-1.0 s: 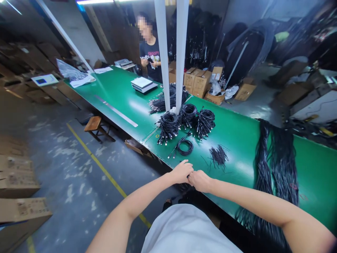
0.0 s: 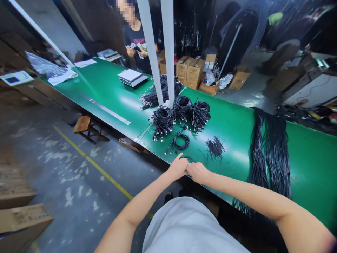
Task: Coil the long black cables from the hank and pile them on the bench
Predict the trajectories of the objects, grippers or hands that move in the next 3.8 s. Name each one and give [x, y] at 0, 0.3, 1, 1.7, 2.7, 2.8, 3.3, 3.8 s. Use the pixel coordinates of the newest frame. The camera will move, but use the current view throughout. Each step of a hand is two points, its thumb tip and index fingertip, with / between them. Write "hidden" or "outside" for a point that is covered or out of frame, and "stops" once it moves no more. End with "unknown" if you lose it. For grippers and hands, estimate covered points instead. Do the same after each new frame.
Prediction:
coiled black cable: [187, 169] [187, 181] [203, 167] [202, 162] [183, 140] [182, 139] [183, 140] [191, 143]
left hand: [190, 171]/[189, 167] [192, 170]/[195, 169] [191, 164]/[192, 169] [191, 158]/[192, 161] unknown
right hand: [192, 171]/[191, 172] [191, 165]/[191, 168] [205, 168]/[208, 173] [205, 161]/[204, 163] [190, 150]/[194, 147] [189, 155]/[192, 152] [188, 166]/[187, 163] [222, 223]/[223, 217]

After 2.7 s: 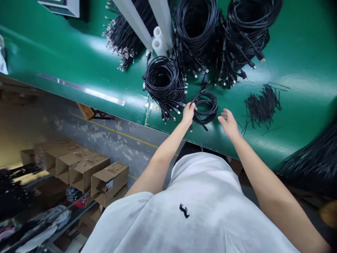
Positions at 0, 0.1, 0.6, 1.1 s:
coiled black cable: [206, 111] [204, 108] [206, 111] [221, 119]
right hand: [217, 117]/[221, 108] [216, 123]/[218, 116] [215, 137]/[214, 132] [252, 172]/[253, 167]

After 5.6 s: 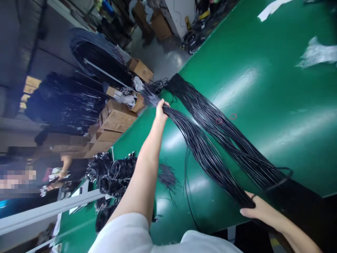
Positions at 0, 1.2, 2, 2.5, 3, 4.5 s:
long black cable: hidden hidden [253, 218] [268, 243] outside [320, 252]
hank of long black cables: [211, 141] [203, 130] [229, 147] [232, 156] stops
right hand: [239, 208]/[228, 192] [234, 201]/[232, 188] [268, 224]/[271, 202] outside/[297, 245] outside [325, 188]/[315, 190]

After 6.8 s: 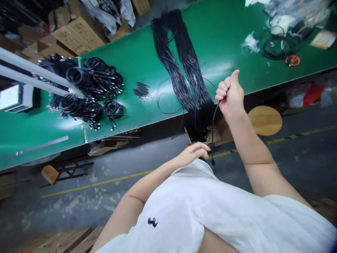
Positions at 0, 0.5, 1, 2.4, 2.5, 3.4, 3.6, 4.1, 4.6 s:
long black cable: [215, 116] [173, 128] [135, 144] [139, 161] [142, 166] [145, 168] [146, 171] [132, 173] [128, 172]
left hand: [204, 145]/[208, 145] [159, 152]/[161, 153] [122, 156]/[125, 150] [131, 168]/[137, 165] [137, 168]/[143, 166] [141, 174]/[151, 172] [143, 168]/[147, 172] [103, 177]/[108, 166] [132, 163]/[136, 163]
right hand: [236, 63]/[225, 89] [183, 84]/[189, 100] [145, 141]/[144, 139] [154, 143]/[155, 144] [152, 144]/[153, 145] [144, 159]/[149, 160] [146, 155]/[150, 156] [182, 129]/[183, 130] [155, 177]/[159, 176]

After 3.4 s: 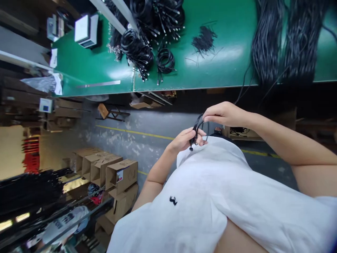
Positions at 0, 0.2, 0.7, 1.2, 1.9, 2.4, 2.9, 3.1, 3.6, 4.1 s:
long black cable: [200, 129] [197, 132] [175, 130] [179, 126] [180, 132] [169, 126] [174, 122] [191, 124] [198, 134] [165, 126]
left hand: [197, 132]/[203, 135] [194, 128]/[198, 134] [157, 122]/[163, 114] [182, 120]/[186, 121] [162, 125]/[170, 133] [156, 120]/[156, 120] [176, 115]/[179, 117] [194, 126]/[197, 130] [192, 128]/[198, 135] [169, 123]/[171, 116]
right hand: [205, 118]/[205, 122] [205, 115]/[204, 119] [240, 105]/[238, 107] [208, 141]/[208, 142] [243, 89]/[241, 92] [236, 98]/[245, 100] [213, 124]/[213, 127] [203, 115]/[203, 119] [203, 119]/[202, 124] [221, 135]/[216, 136]

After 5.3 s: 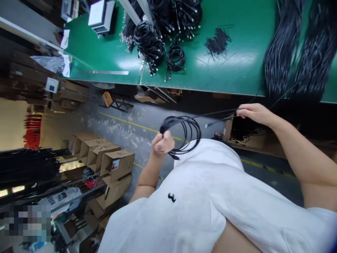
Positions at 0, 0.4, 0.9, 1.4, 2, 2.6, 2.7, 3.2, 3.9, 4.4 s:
long black cable: [182, 135] [170, 126] [193, 134] [176, 133] [172, 131] [187, 97] [186, 94] [181, 83] [178, 89] [176, 111]
left hand: [163, 129]/[169, 138] [162, 119]/[167, 114] [196, 143]/[203, 147] [162, 130]/[167, 135] [174, 131]/[173, 137] [187, 101]/[186, 109] [186, 98]/[187, 105] [183, 84]/[186, 90] [178, 95]/[179, 95] [178, 104]/[177, 106]
right hand: [235, 113]/[238, 118] [232, 130]/[233, 132] [200, 132]/[195, 130] [183, 129]/[186, 128] [176, 130]/[171, 129] [200, 80]/[198, 86] [221, 60]/[218, 67] [224, 70]/[227, 73] [175, 93]/[180, 98] [176, 104]/[178, 105]

